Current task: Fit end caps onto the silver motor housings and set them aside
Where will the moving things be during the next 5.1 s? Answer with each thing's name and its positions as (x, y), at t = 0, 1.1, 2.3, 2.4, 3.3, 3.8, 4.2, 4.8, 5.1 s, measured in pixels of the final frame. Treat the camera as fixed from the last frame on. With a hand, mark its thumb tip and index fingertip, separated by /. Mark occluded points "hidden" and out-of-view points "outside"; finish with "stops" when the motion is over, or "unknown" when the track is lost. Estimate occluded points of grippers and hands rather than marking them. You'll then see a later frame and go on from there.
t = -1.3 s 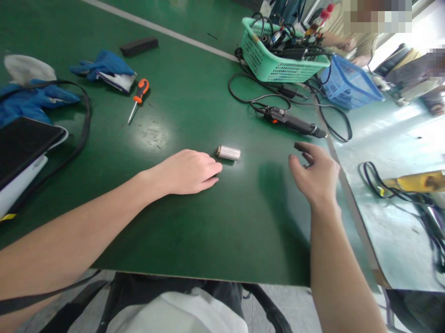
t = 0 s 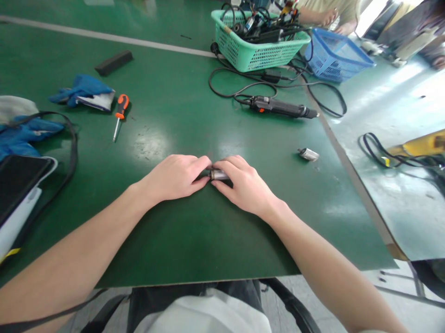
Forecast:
smaller silver motor housing: (309, 154) (309, 154) (309, 154) (309, 154) (309, 154) (309, 154) (306, 153) (303, 151) (290, 153)

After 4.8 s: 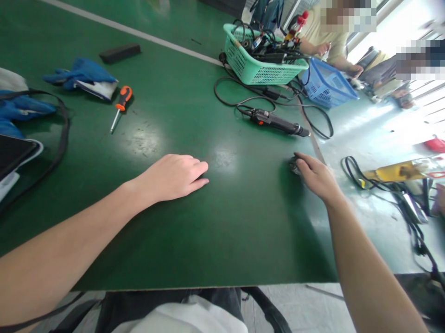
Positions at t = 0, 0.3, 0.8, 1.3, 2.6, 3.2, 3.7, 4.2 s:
smaller silver motor housing: (296, 166) (285, 167) (258, 167) (211, 168) (218, 183) stops
left hand: (204, 180)/(196, 177) (203, 179)/(196, 178) (193, 164)/(189, 166) (197, 168)/(206, 158) (199, 175)/(203, 170) (204, 184)/(197, 184) stops
right hand: (297, 161)/(293, 154) (275, 161)/(271, 152) (203, 166)/(193, 154) (210, 179)/(207, 169) (217, 187)/(211, 182) (209, 187)/(207, 180) stops

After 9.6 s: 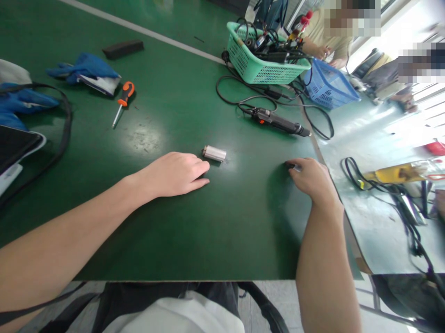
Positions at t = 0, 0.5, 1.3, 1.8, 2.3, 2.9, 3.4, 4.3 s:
larger silver motor housing: (215, 154) (216, 154) (221, 173) stops
left hand: (205, 180)/(198, 177) (202, 164)/(210, 156) (205, 175)/(207, 170) (207, 175)/(204, 173) (206, 174)/(203, 174) (206, 174)/(204, 175) (206, 174)/(202, 175) (204, 174)/(200, 175)
right hand: (292, 170)/(286, 164) (280, 160)/(282, 148) (218, 179)/(213, 170) (214, 182)/(212, 174) stops

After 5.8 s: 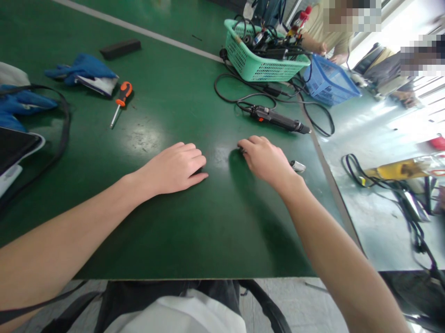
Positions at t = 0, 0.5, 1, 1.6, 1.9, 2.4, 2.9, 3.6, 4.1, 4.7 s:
larger silver motor housing: (242, 149) (293, 155) (252, 153) (227, 152) (205, 152) (210, 149) (220, 129) (220, 129) (220, 129) (212, 137)
smaller silver motor housing: (298, 166) (296, 168) (252, 163) (193, 172) (199, 176) (208, 173) (218, 175) (217, 176) (214, 175) (209, 174)
left hand: (206, 175)/(198, 171) (203, 173)/(196, 171) (200, 169)/(196, 172) (191, 161)/(191, 164) (193, 165)/(191, 168) (197, 173)/(195, 175) (205, 175)/(199, 177) stops
right hand: (248, 154)/(239, 149) (298, 158)/(294, 152) (258, 156)/(249, 148) (207, 158)/(196, 150) (205, 176)/(206, 164) (209, 177)/(209, 173) (211, 179)/(210, 172) (213, 180)/(208, 172) (217, 165)/(214, 156) (217, 144)/(216, 136)

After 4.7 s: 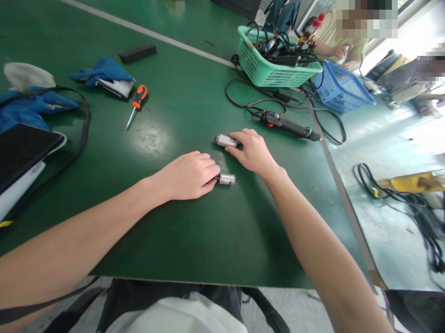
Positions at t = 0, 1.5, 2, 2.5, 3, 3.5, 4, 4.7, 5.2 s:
larger silver motor housing: (226, 142) (231, 151) stops
smaller silver motor housing: (226, 179) (227, 181) (228, 181) (228, 181) (229, 180) (229, 180) (229, 180) (228, 183) (298, 166)
right hand: (229, 148)/(228, 140) (224, 185)/(220, 176) (225, 185)/(220, 177) (225, 185)/(220, 175) (226, 185)/(220, 176) (227, 184)/(222, 175) (227, 184)/(222, 174) (228, 187)/(217, 179) (297, 171)/(289, 164)

